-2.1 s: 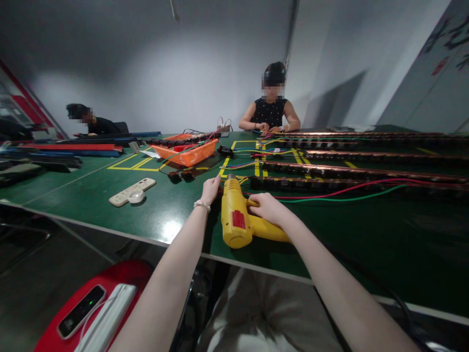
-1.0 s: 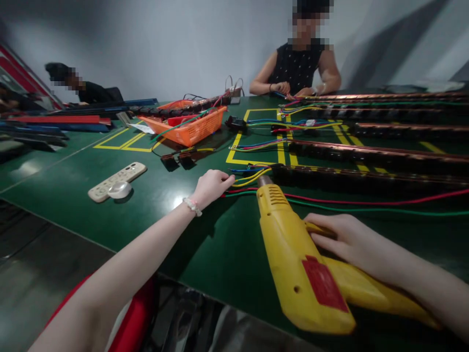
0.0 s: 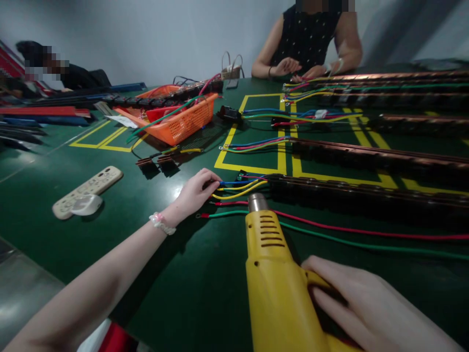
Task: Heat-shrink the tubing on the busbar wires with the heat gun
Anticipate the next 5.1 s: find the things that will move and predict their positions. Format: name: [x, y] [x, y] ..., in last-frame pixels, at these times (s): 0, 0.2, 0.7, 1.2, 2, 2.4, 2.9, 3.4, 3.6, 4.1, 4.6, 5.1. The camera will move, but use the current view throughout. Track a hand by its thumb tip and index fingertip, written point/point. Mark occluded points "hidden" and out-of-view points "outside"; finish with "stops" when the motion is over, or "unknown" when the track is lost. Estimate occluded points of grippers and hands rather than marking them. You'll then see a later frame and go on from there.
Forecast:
yellow heat gun: [286, 298] [284, 311] [253, 262] [235, 245] [279, 243] [259, 244] [230, 245] [252, 243] [266, 244] [257, 241] [225, 243] [234, 246]
left hand: [219, 183]/[221, 184] [217, 176]/[217, 178] [216, 168]/[218, 173] [212, 168]/[216, 172] [214, 169]/[217, 177] [214, 169]/[217, 180] [216, 174]/[218, 181] [213, 174]/[219, 175] stops
right hand: [311, 290]/[298, 281] [302, 284]/[302, 289] [267, 243]/[268, 243] [250, 234]/[247, 229] [295, 235]/[290, 231] [266, 239]/[270, 229] [241, 241]/[246, 229] [259, 239]/[266, 230] [270, 239]/[277, 232] [262, 238]/[271, 230] [237, 240]/[245, 228] [244, 241]/[251, 229]

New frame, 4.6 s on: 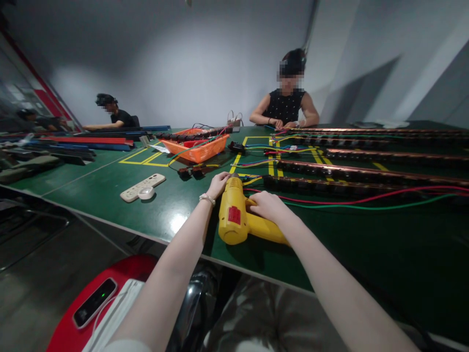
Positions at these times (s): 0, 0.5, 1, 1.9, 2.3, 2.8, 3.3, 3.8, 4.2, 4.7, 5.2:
yellow heat gun: [239, 214] [245, 216] [246, 215] [253, 214] [267, 214] [264, 215] [239, 215] [260, 215] [271, 218] [245, 217] [251, 218]
right hand: [247, 209]/[251, 206] [251, 210]/[255, 206] [253, 209]/[255, 204] [258, 209]/[261, 206] [269, 208]/[272, 207] [267, 208]/[268, 207] [246, 210]/[249, 206] [265, 209]/[264, 207] [275, 210]/[272, 210] [250, 211]/[255, 210] [256, 211]/[262, 211]

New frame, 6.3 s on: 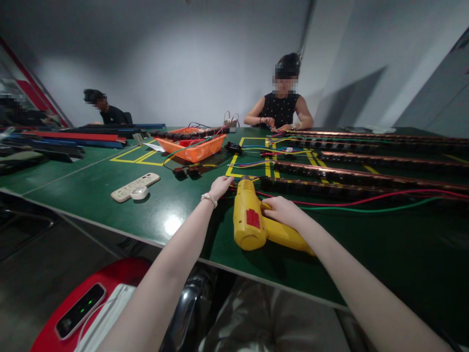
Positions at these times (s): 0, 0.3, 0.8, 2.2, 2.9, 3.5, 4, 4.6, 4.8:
yellow heat gun: [255, 218] [242, 219] [253, 218] [239, 218] [267, 226] [266, 253] [253, 234] [252, 229] [252, 229]
copper busbar with long red and green wires: [366, 192] [366, 192] [366, 192] [366, 192] [366, 192] [360, 190] [365, 183] [386, 189] [386, 189]
copper busbar with short colored wires: [368, 177] [368, 177] [368, 177] [368, 177] [368, 177] [368, 177] [368, 177] [374, 176] [378, 159]
left hand: [234, 177]/[233, 186] [231, 175]/[233, 181] [232, 176]/[233, 183] [232, 172]/[231, 182] [231, 177]/[231, 178] [290, 200]/[305, 185] [289, 170]/[288, 168] [282, 169]/[275, 164] [290, 153]/[285, 139]
right hand: [259, 211]/[262, 210] [248, 213]/[253, 210] [257, 211]/[262, 212] [246, 212]/[251, 209] [275, 216]/[275, 218] [276, 232]/[279, 234] [274, 235]/[273, 236] stops

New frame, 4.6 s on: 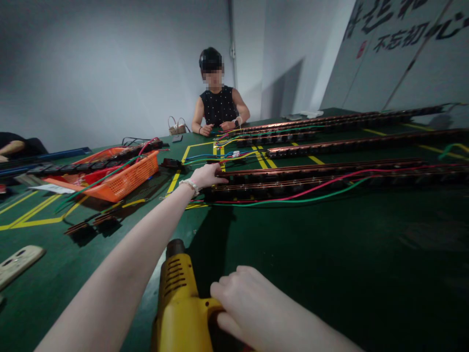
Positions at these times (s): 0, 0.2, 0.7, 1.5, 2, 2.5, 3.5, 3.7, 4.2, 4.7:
yellow heat gun: [183, 318] [182, 319] [189, 342] outside outside [236, 315] [179, 311] [153, 319] [148, 321] [206, 294]
copper busbar with short colored wires: [319, 173] [318, 156] [334, 172] hidden [384, 224] [344, 252] stops
left hand: [228, 181]/[221, 175] [228, 164]/[219, 147] unknown
right hand: [216, 313]/[221, 309] [217, 314]/[221, 308] [217, 317]/[221, 305] [218, 314]/[221, 298] [221, 313]/[228, 308] [246, 282]/[252, 286] [187, 296]/[196, 281] [165, 302]/[174, 282] [160, 305]/[170, 285] [214, 279]/[215, 276]

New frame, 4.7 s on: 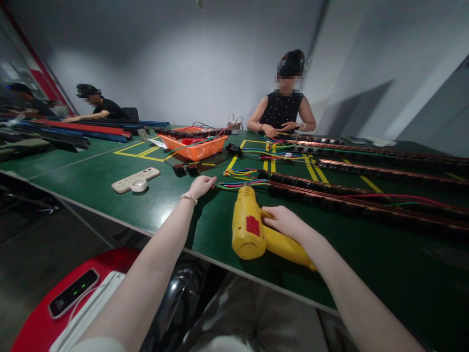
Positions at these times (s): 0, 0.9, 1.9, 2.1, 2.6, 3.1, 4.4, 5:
yellow heat gun: [254, 227] [245, 223] [219, 226] [216, 227] [215, 230] [262, 234] [232, 220] [220, 218]
right hand: [262, 220]/[261, 220] [251, 219]/[254, 216] [223, 209]/[228, 208] [211, 195]/[225, 193] [210, 197]/[220, 188] [248, 200]/[248, 190] [230, 192]/[234, 183] [221, 191]/[225, 182]

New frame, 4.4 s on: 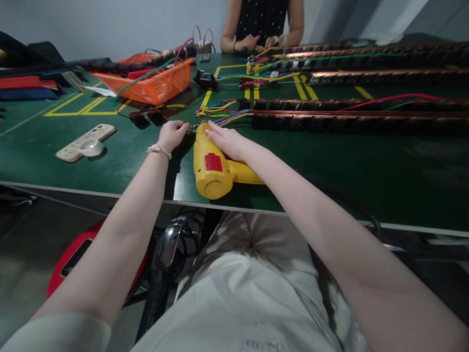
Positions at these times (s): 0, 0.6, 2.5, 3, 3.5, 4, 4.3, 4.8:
yellow heat gun: [217, 164] [204, 164] [250, 161] [250, 161] [250, 161] [237, 165] [204, 176] [209, 175]
right hand: [204, 130]/[209, 120] [192, 130]/[198, 121] unknown

